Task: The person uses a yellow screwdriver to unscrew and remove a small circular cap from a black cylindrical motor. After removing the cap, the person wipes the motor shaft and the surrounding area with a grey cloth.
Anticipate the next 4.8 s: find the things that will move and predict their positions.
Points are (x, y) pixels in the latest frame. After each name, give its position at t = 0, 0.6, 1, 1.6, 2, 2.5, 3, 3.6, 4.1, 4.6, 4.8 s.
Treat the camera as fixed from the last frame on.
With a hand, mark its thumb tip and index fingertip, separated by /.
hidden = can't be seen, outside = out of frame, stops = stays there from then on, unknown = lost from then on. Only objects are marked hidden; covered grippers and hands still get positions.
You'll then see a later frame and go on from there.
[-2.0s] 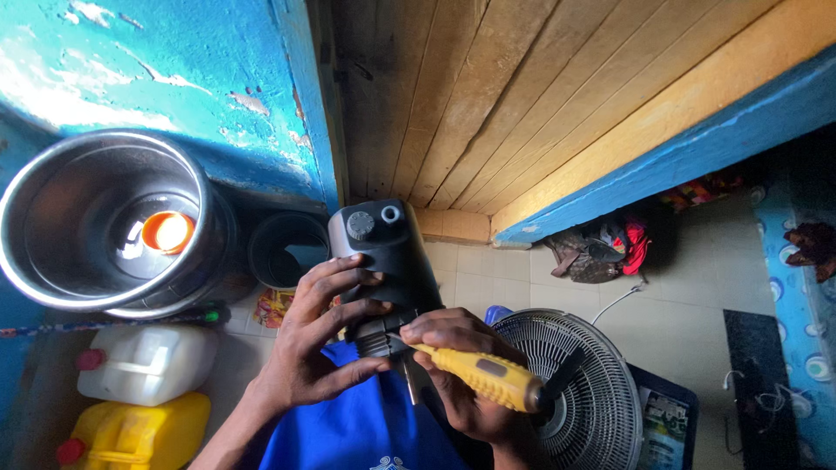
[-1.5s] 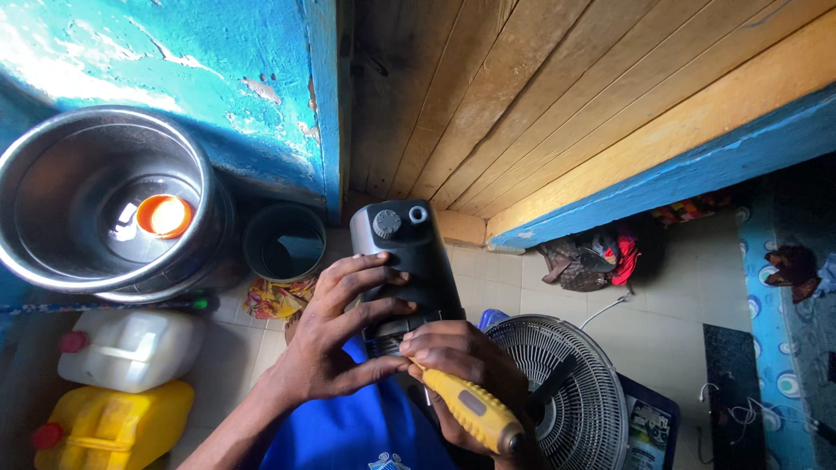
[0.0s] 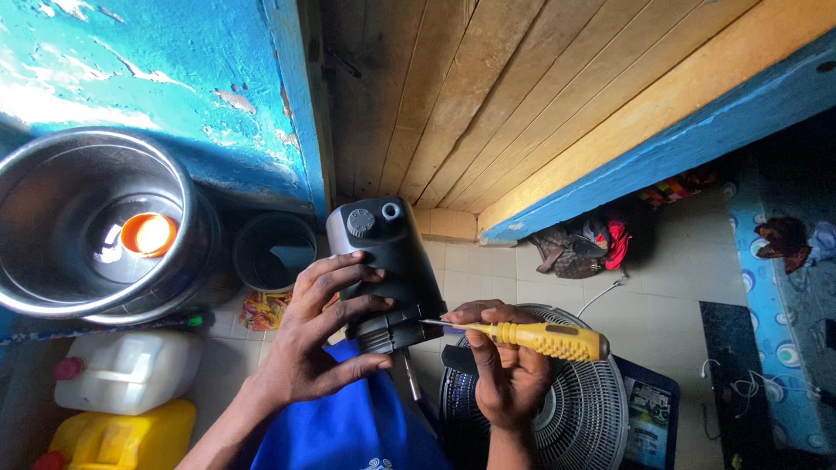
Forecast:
yellow screwdriver: (533, 338) (512, 329) (500, 353) (479, 364) (454, 385) (454, 426) (444, 430) (441, 426) (445, 440) stops
black cylindrical fan motor: (384, 272) (396, 273) (399, 275) (401, 277) (401, 278) (403, 279) stops
right hand: (472, 331)/(486, 311) (470, 328)/(480, 314) (461, 345)/(476, 333) (445, 349)/(456, 338) (411, 366)/(422, 350) (415, 389)/(444, 386) (405, 390)/(427, 381) (405, 390)/(425, 371) (405, 401)/(433, 395) stops

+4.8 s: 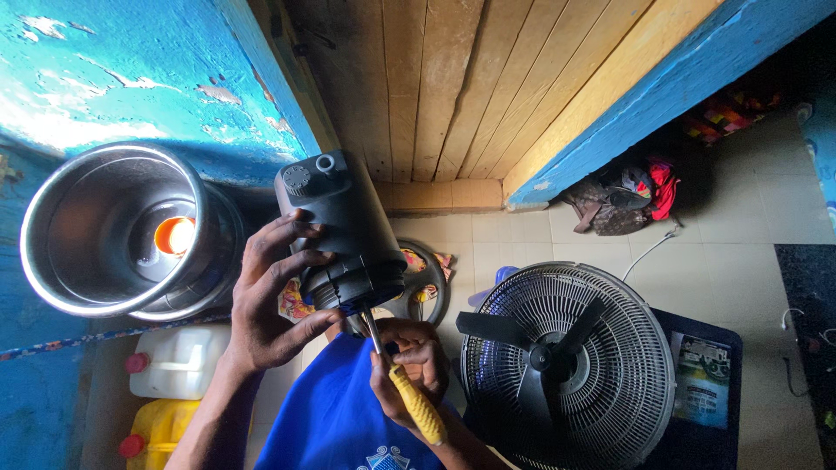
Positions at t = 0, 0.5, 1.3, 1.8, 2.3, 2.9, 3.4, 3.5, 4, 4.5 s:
yellow screwdriver: (410, 394) (436, 391) (431, 400) (432, 376) (429, 361) (482, 334) (457, 375) (456, 382) (448, 382) (441, 397)
right hand: (373, 357)/(397, 353) (402, 344)/(425, 341) (399, 352)/(425, 358) (396, 329)/(422, 329) (394, 323)/(414, 322) (435, 313)/(456, 306) (408, 333)/(435, 332) (408, 336)/(439, 337) (405, 333)/(435, 336) (397, 344)/(427, 352)

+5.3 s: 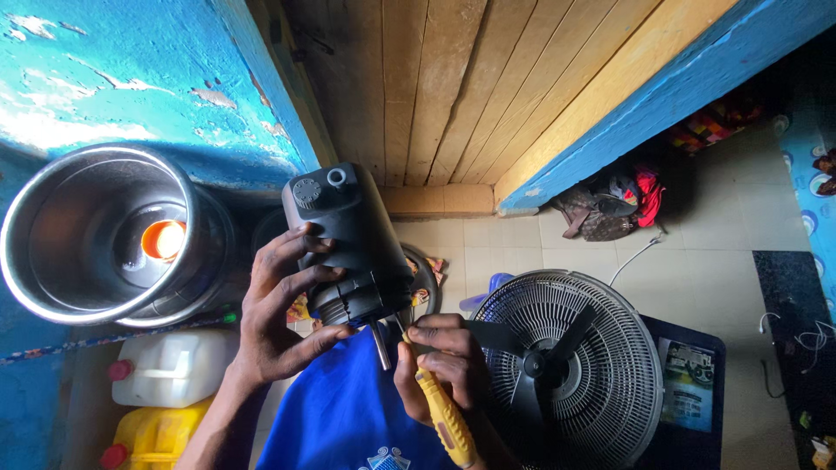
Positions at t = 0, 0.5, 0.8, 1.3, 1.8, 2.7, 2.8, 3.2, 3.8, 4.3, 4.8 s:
yellow screwdriver: (438, 405) (441, 413) (433, 409) (430, 415) (423, 409) (411, 428) (416, 431) (406, 428) (405, 422) (405, 434) (412, 428)
left hand: (352, 330)/(334, 269) (351, 329)/(334, 269) (351, 331)/(332, 269) (353, 330)/(334, 269) (353, 332)/(335, 268) (344, 316)/(339, 270) (342, 314)/(337, 269) (335, 308)/(331, 265) stops
right hand: (397, 347)/(427, 357) (403, 357)/(432, 370) (393, 351)/(423, 361) (392, 361)/(422, 376) (388, 356)/(413, 370) (374, 383)/(387, 396) (379, 380)/(392, 399) (365, 391)/(378, 394) (363, 374)/(373, 381) (365, 389)/(378, 398) (373, 389)/(387, 389)

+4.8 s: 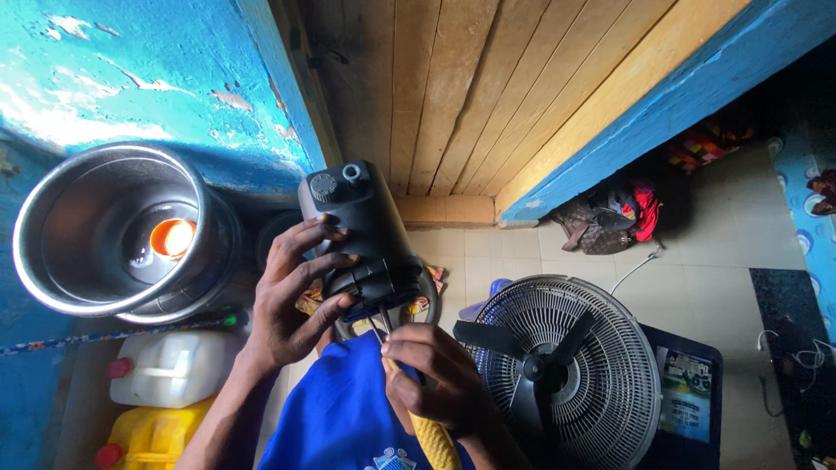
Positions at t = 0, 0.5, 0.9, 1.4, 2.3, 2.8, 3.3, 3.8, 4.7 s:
yellow screwdriver: (421, 418) (404, 418) (403, 416) (409, 412) (406, 412) (402, 414) (403, 417) (424, 410) (437, 398)
right hand: (382, 380)/(397, 379) (372, 375)/(382, 376) (371, 385)/(381, 381) (373, 388)/(386, 383) (368, 388)/(383, 380) (370, 386)/(379, 377) (367, 385)/(375, 378) (368, 367)/(387, 376) (377, 362)/(398, 368)

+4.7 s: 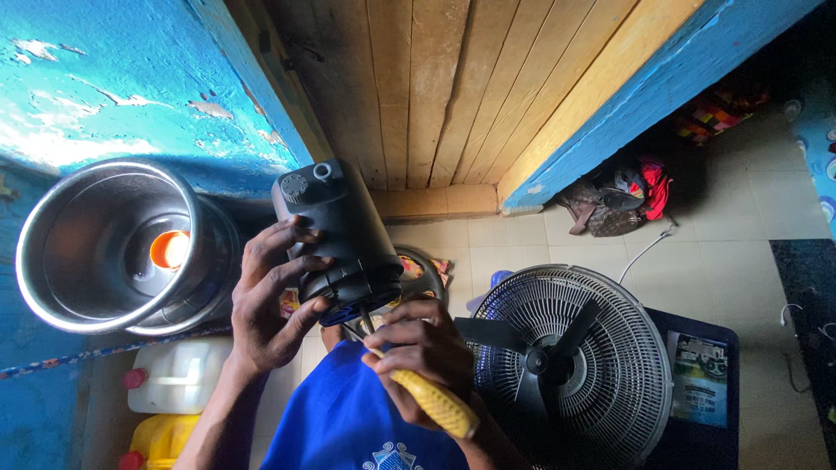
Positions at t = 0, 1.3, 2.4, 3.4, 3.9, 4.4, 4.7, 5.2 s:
yellow screwdriver: (423, 393) (508, 411) outside outside (457, 464) outside outside (433, 443)
black cylindrical fan motor: (337, 240) (319, 248) stops
left hand: (331, 299)/(323, 260) (385, 406)/(384, 400) outside outside outside (308, 446)/(307, 423) (323, 434)/(319, 401) (296, 445)/(305, 449)
right hand: (362, 360)/(381, 365) (444, 392)/(467, 388) outside (443, 449)/(445, 448) (437, 439)/(446, 439) (403, 459)/(418, 461) outside (402, 438)/(408, 434)

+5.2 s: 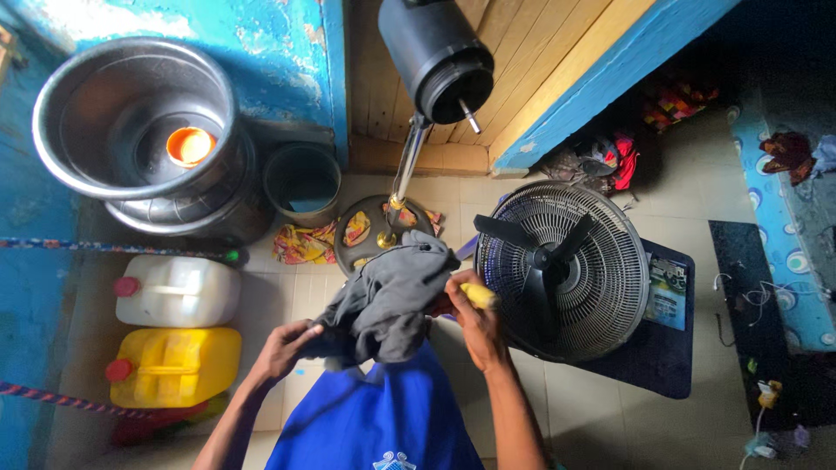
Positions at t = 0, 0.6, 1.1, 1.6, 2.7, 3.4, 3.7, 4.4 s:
yellow screwdriver: (474, 294) (474, 256) (475, 235) (481, 235) (456, 242) (465, 239) (471, 233) (485, 230)
grey cloth: (388, 300) (386, 243) (448, 194) (451, 186) (435, 166) (454, 159) (462, 161) (493, 159)
left hand: (318, 330)/(323, 339) (360, 271)/(371, 266) (392, 260)/(371, 226) (376, 205)/(365, 195) (381, 200)/(389, 206) (407, 192)/(402, 180) (408, 192)/(394, 184) (427, 213)/(425, 199)
right hand: (447, 289)/(451, 288) (460, 261)/(475, 247) (473, 235)/(475, 227) (475, 238)/(483, 230) (444, 241)/(465, 241) (454, 240)/(474, 238) (462, 235)/(484, 233) (470, 229)/(490, 217)

